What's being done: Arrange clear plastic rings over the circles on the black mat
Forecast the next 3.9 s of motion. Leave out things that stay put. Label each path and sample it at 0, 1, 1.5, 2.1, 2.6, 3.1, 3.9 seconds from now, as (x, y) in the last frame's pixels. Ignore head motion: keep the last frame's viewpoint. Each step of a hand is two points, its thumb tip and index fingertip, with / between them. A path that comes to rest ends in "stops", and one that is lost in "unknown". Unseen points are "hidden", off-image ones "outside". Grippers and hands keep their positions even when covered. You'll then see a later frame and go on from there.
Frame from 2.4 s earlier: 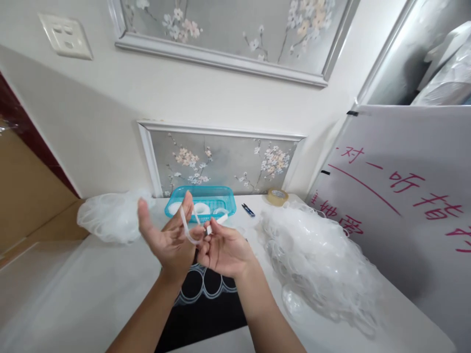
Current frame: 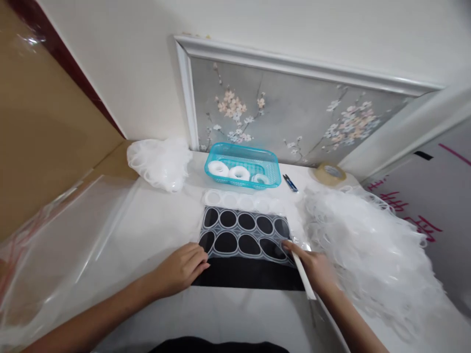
white pen-shaped craft tool: (302, 273) (229, 218) (231, 218) (218, 239) (251, 223) (251, 224) (273, 218)
left hand: (206, 263)/(205, 269) (205, 261)/(207, 244) (205, 258)/(208, 242) (207, 268)/(209, 240) (222, 273)/(224, 244) (228, 258)/(227, 241) (234, 261)/(233, 244)
right hand: (293, 252)/(281, 242) (210, 224)/(208, 226) (210, 224)/(208, 227) (215, 220)/(209, 219) (232, 226)/(227, 229) (231, 227)/(227, 228) (257, 215)/(250, 215)

